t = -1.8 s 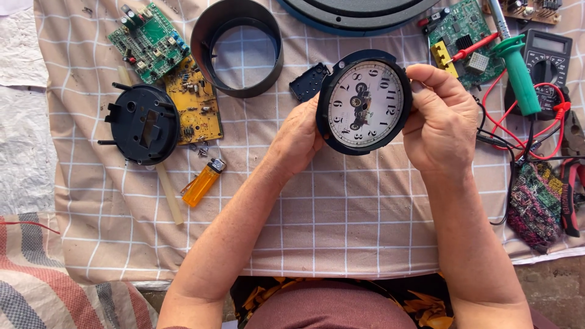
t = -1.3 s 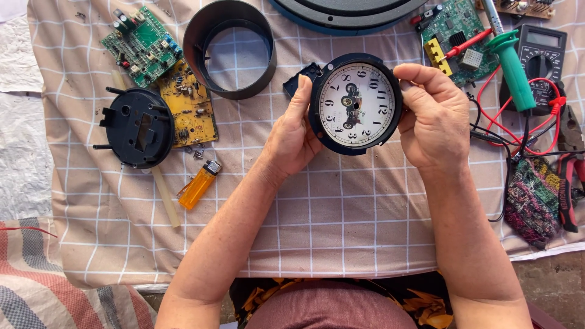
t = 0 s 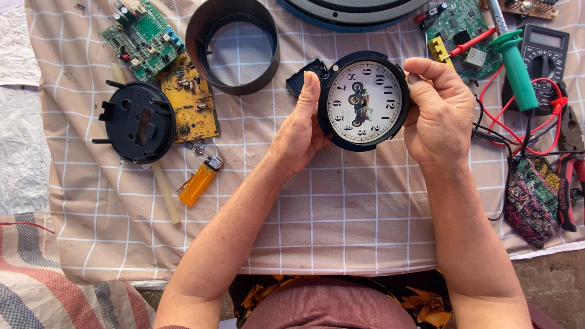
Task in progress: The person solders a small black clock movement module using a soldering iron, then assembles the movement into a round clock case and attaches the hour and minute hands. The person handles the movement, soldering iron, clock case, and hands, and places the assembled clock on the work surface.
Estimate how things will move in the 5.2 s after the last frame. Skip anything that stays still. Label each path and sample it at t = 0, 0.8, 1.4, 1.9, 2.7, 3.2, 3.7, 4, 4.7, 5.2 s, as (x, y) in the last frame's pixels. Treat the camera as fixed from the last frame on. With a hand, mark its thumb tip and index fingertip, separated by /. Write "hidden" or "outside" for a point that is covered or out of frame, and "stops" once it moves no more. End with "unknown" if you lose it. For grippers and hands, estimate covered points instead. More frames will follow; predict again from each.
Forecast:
round clock dial with black rim: (363, 101) (368, 96) (365, 99) (367, 96) (433, 58) (424, 58) (362, 97) (363, 99) (364, 107) (364, 110)
left hand: (308, 78)/(352, 92) (312, 81)/(360, 100) (312, 82)/(356, 94) (310, 82)/(354, 90) (304, 77)/(359, 98) (305, 78)/(358, 97) (305, 80)/(354, 96) (307, 76)/(359, 97) (318, 79)/(363, 100) (329, 82)/(367, 103)
right hand: (407, 76)/(411, 63) (402, 75)/(411, 61) (402, 71)/(408, 73) (401, 68)/(409, 69) (478, 49)/(485, 50) (468, 51)/(474, 49) (409, 69)/(413, 70) (406, 68)/(410, 69) (397, 69)/(403, 71) (394, 71)/(398, 70)

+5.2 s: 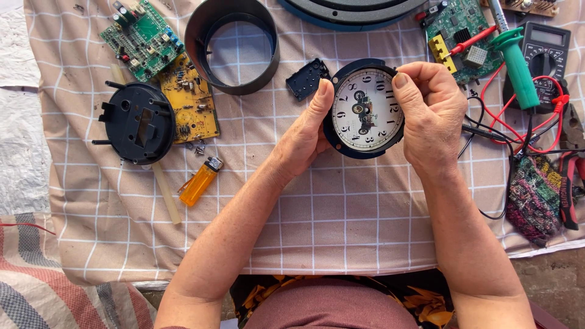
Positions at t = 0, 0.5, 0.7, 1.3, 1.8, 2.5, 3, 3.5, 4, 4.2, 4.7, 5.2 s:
round clock dial with black rim: (365, 109) (362, 106) (362, 108) (355, 95) (363, 111) (364, 104) (366, 104) (364, 102) (361, 101) (361, 101) (360, 102) (368, 106)
left hand: (330, 81)/(368, 102) (338, 88)/(363, 104) (339, 85)/(363, 100) (313, 71)/(349, 82) (321, 81)/(359, 93) (318, 85)/(355, 90) (320, 86)/(354, 93) (352, 111)/(362, 109) (350, 113)/(356, 106) (350, 113)/(357, 107) (343, 97)/(360, 94) (318, 84)/(356, 88)
right hand: (395, 69)/(399, 69) (405, 72)/(400, 62) (404, 72)/(400, 61) (378, 84)/(395, 59) (384, 79)/(395, 63) (396, 78)/(403, 61) (395, 78)/(403, 61) (388, 84)/(400, 58) (377, 93)/(394, 55) (376, 93)/(393, 55) (379, 89)/(392, 57) (395, 77)/(401, 58)

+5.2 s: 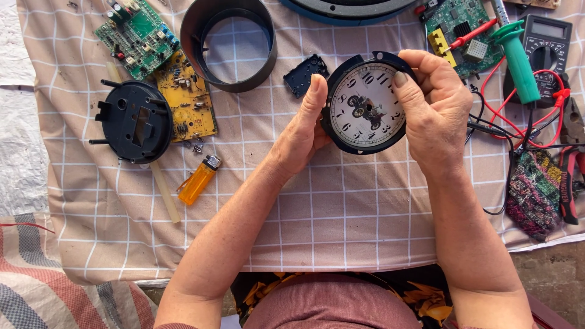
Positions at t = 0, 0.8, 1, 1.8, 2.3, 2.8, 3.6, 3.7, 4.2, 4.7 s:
round clock dial with black rim: (367, 103) (365, 125) (364, 127) (374, 103) (376, 109) (371, 99) (370, 94) (371, 89) (370, 81) (366, 84)
left hand: (317, 82)/(356, 85) (326, 92)/(371, 112) (325, 93)/(368, 117) (313, 88)/(360, 114) (338, 96)/(359, 103) (338, 95)/(350, 94) (340, 100)/(349, 90) (339, 102)/(348, 85) (337, 106)/(346, 79) (337, 103)/(345, 79)
right hand: (395, 74)/(401, 54) (376, 92)/(380, 70) (373, 94)/(378, 73) (400, 70)/(408, 52) (394, 73)/(400, 64) (398, 71)/(406, 69) (401, 78)/(418, 52) (403, 74)/(421, 49) (401, 74)/(417, 51) (382, 83)/(405, 49)

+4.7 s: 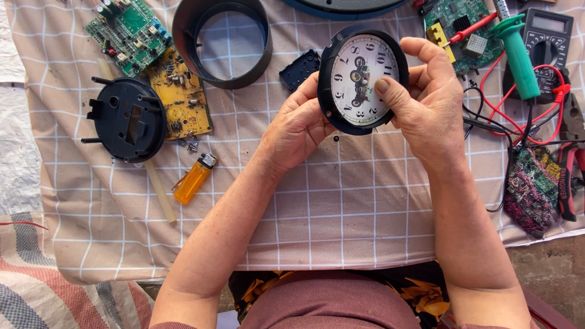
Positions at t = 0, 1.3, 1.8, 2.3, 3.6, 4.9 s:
round clock dial with black rim: (363, 80) (351, 85) (356, 95) (358, 106) (360, 111) (332, 79)
left hand: (334, 100)/(342, 76) (343, 101)/(335, 69) (346, 108)/(345, 76) (352, 111)/(355, 81) (349, 115)/(355, 90) (323, 85)/(319, 74)
right hand: (379, 80)/(403, 44) (362, 97)/(379, 72) (368, 107)/(375, 79) (361, 107)/(374, 84) (370, 102)/(376, 77) (396, 78)/(401, 63)

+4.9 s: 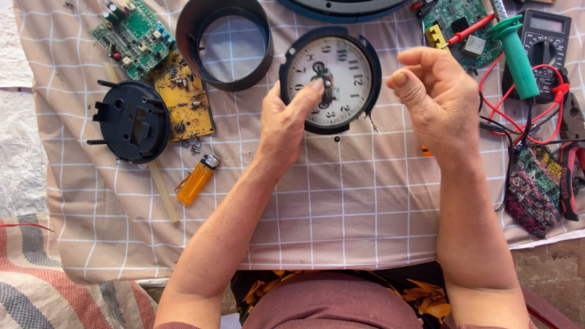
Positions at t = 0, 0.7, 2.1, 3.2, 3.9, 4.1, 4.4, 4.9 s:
round clock dial with black rim: (330, 80) (326, 79) (348, 96) (354, 103) stops
thin black clock hand: (372, 122) (371, 122) (362, 104) (358, 107) (351, 112) (350, 112) (351, 114) (352, 117)
left hand: (321, 86)/(318, 76) (317, 76)/(312, 76) (343, 103)/(338, 87) (351, 113)/(342, 95) (345, 108)/(340, 91) (345, 108)/(340, 91) stops
right hand: (392, 78)/(398, 63) (368, 115)/(364, 100) (370, 104)/(366, 98) (362, 105)/(364, 101) (364, 108)/(388, 53) (364, 106)/(390, 49) (363, 109)/(380, 54) (363, 109)/(380, 57)

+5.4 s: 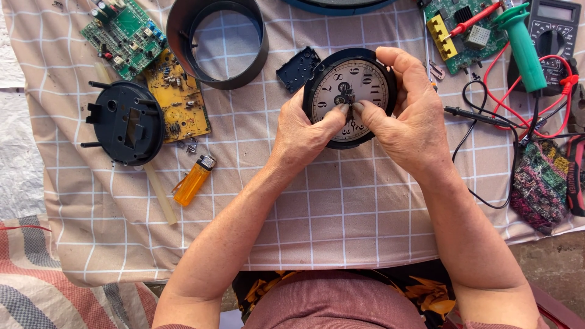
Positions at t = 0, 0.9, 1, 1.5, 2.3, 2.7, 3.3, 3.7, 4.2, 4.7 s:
right hand: (362, 107)/(378, 53) (379, 84)/(385, 73) (372, 89)/(376, 78) (357, 99)/(368, 83) (357, 103)/(360, 93) (357, 105)/(360, 98) stops

